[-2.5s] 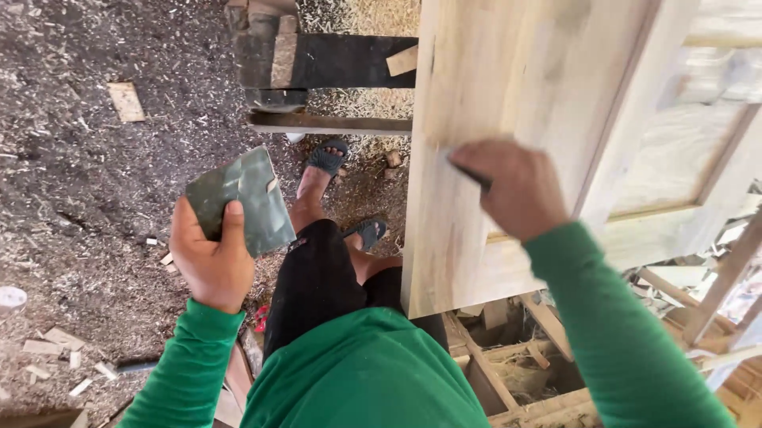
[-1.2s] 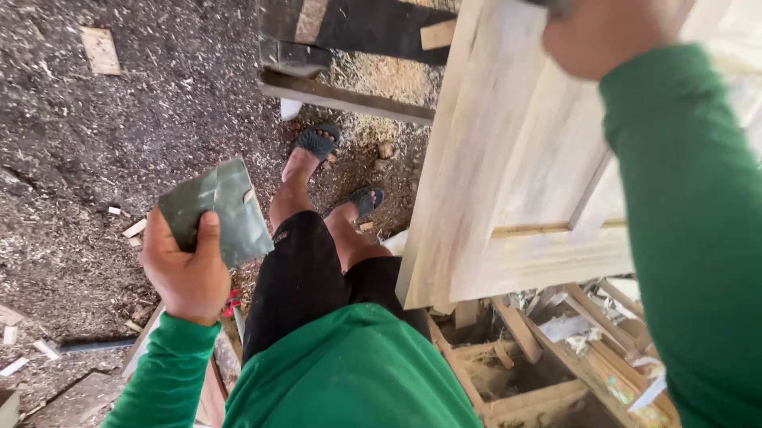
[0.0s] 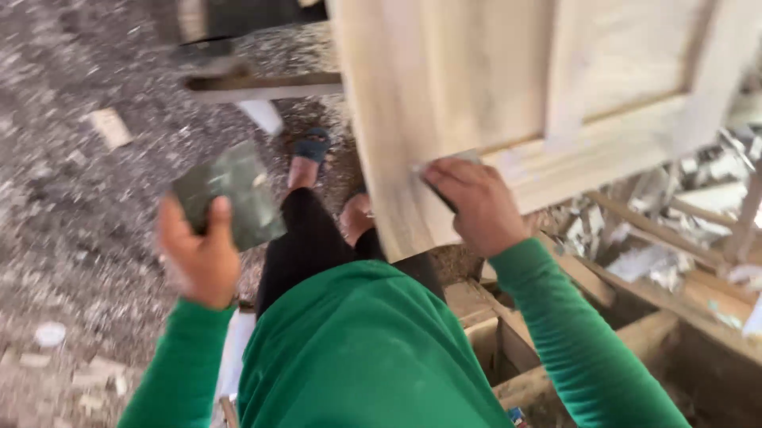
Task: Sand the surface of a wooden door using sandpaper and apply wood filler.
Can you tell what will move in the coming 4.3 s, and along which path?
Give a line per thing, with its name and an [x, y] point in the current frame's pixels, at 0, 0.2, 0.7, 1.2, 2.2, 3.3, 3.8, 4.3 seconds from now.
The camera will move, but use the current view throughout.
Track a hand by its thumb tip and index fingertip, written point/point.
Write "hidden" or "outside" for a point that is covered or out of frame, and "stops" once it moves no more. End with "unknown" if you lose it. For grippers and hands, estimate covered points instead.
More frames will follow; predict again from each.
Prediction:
large dark metal scraper plate: [229, 199] [229, 201] [295, 237] [367, 269] [369, 226] [383, 219] [445, 219] [452, 215]
small putty scraper with black grip: [446, 175] [481, 234] [573, 217] [594, 165] [596, 135] [599, 147] [631, 146] [629, 149]
left hand: [225, 199]/[210, 188] [222, 202]/[210, 191] [291, 238]/[279, 229] [362, 269]/[349, 258] [364, 228]/[351, 218] [378, 216]/[366, 208] [441, 216]/[430, 208] [449, 215]/[435, 204]
right hand: [466, 215]/[430, 178] [480, 258]/[457, 228] [571, 245]/[558, 213] [589, 191]/[578, 167] [613, 155]/[600, 126] [608, 168]/[583, 148] [634, 172]/[617, 144] [633, 173]/[616, 149]

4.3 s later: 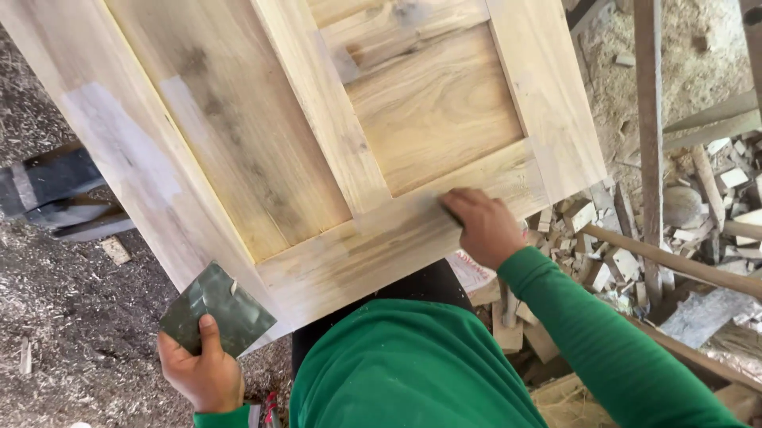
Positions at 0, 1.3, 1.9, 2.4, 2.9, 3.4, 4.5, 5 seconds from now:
large dark metal scraper plate: [218, 313] [260, 281] [262, 286] [253, 286] [279, 267] [316, 290] [398, 323] [286, 361]
small putty scraper with black grip: [449, 208] [530, 216] [510, 219] [515, 229] [445, 234] [373, 280] [406, 202] [422, 261]
left hand: [208, 314]/[193, 306] [250, 286]/[235, 278] [254, 288]/[239, 282] [245, 288]/[231, 281] [266, 268]/[254, 257] [301, 297]/[287, 270] [378, 312]/[369, 282] [274, 361]/[261, 339]
right hand: [463, 232]/[435, 210] [551, 228]/[525, 201] [524, 228]/[502, 210] [532, 244]/[519, 213] [454, 248]/[435, 224] [392, 308]/[374, 312] [403, 141]/[412, 147] [420, 265]/[439, 256]

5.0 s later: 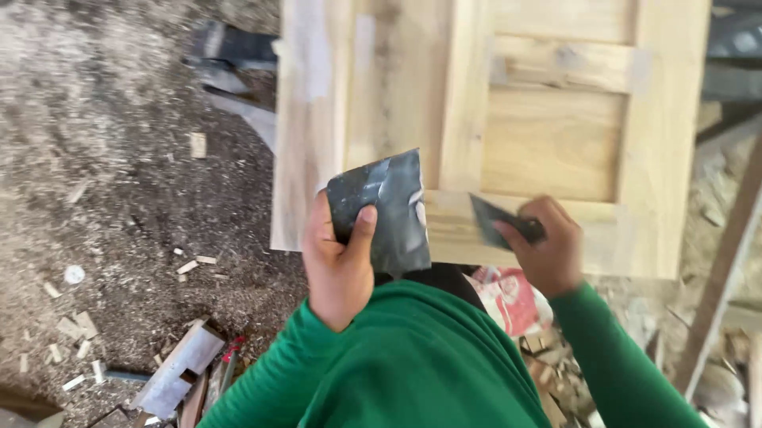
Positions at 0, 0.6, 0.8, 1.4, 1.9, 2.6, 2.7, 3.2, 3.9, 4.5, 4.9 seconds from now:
large dark metal scraper plate: [381, 214] [390, 199] [402, 215] [396, 232] [387, 232] [372, 212] [375, 192] [319, 219] [347, 227] [368, 234] [391, 223]
small putty scraper with black grip: [500, 222] [439, 255] [437, 252] [437, 221] [434, 202] [496, 135] [516, 185] [347, 323] [349, 321] [370, 304] [389, 276]
left hand: [375, 206]/[371, 187] [380, 202]/[377, 181] [390, 215]/[390, 195] [384, 212]/[389, 195] [379, 208]/[381, 194] [364, 195]/[376, 182] [351, 183]/[364, 165] [314, 138]/[352, 193] [317, 143]/[348, 200] [357, 161]/[376, 219] [388, 168]/[411, 218]
right hand: [497, 225]/[519, 223] [434, 294]/[421, 267] [430, 298]/[419, 269] [427, 271]/[411, 238] [417, 260]/[407, 222] [513, 163]/[508, 145] [516, 189]/[520, 166] [371, 391]/[342, 394] [353, 375]/[338, 378] [374, 362]/[363, 371] [393, 338]/[386, 343]

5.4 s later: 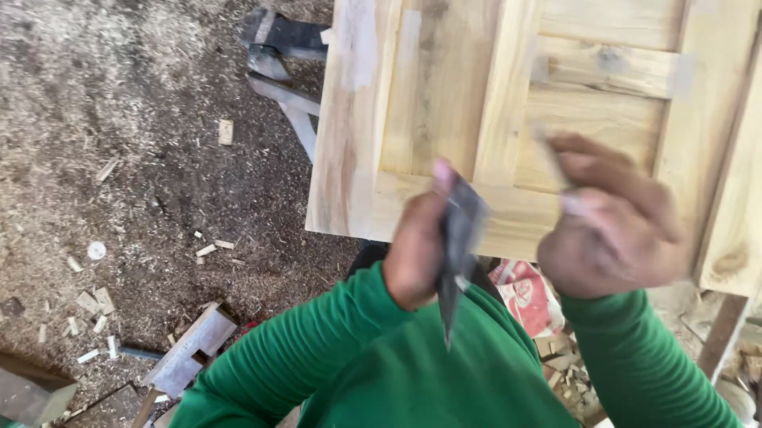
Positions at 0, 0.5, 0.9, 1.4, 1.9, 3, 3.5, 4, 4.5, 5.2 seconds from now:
large dark metal scraper plate: [460, 244] [415, 203] [413, 211] [440, 218] [403, 168] [432, 178] [478, 249] [496, 272] [482, 278] [461, 264]
small putty scraper with black grip: [552, 157] [444, 345] [440, 349] [440, 305] [504, 235] [555, 225] [597, 134] [548, 227] [561, 231] [519, 296]
left hand: [442, 169]/[471, 210] [383, 132]/[412, 191] [408, 154]/[427, 200] [431, 164]/[454, 203] [378, 171]/[389, 153] [419, 188]/[413, 169] [471, 246]/[479, 219] [495, 256]/[508, 228] [486, 259]/[498, 234] [461, 260]/[471, 245]
right hand: [522, 220]/[543, 214] [463, 411]/[453, 401] [452, 408]/[455, 387] [444, 357]/[444, 359] [521, 270]/[508, 264] [542, 275]/[523, 253] [615, 180]/[586, 160] [575, 179]/[575, 183] [599, 195]/[610, 189] [507, 327]/[520, 304]

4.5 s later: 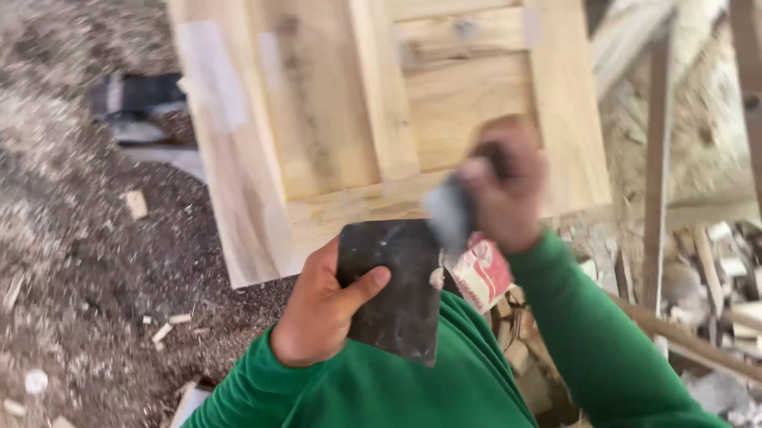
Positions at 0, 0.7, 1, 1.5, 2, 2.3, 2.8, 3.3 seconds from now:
large dark metal scraper plate: [391, 288] [386, 269] [388, 293] [329, 216] [328, 192] [327, 180] [316, 194] [346, 200]
small putty scraper with black grip: [452, 212] [448, 278] [451, 292] [472, 295] [516, 236] [521, 230] [511, 231] [497, 246]
left hand: [386, 269]/[393, 238] [384, 265]/[389, 247] [389, 287]/[400, 273] [329, 215]/[327, 198] unknown
right hand: [470, 168]/[481, 158] [449, 310]/[451, 286] [443, 330]/[430, 302] [467, 310]/[462, 290] [520, 236]/[535, 227] [519, 229]/[539, 221] [496, 232]/[530, 218] [492, 253]/[510, 234]

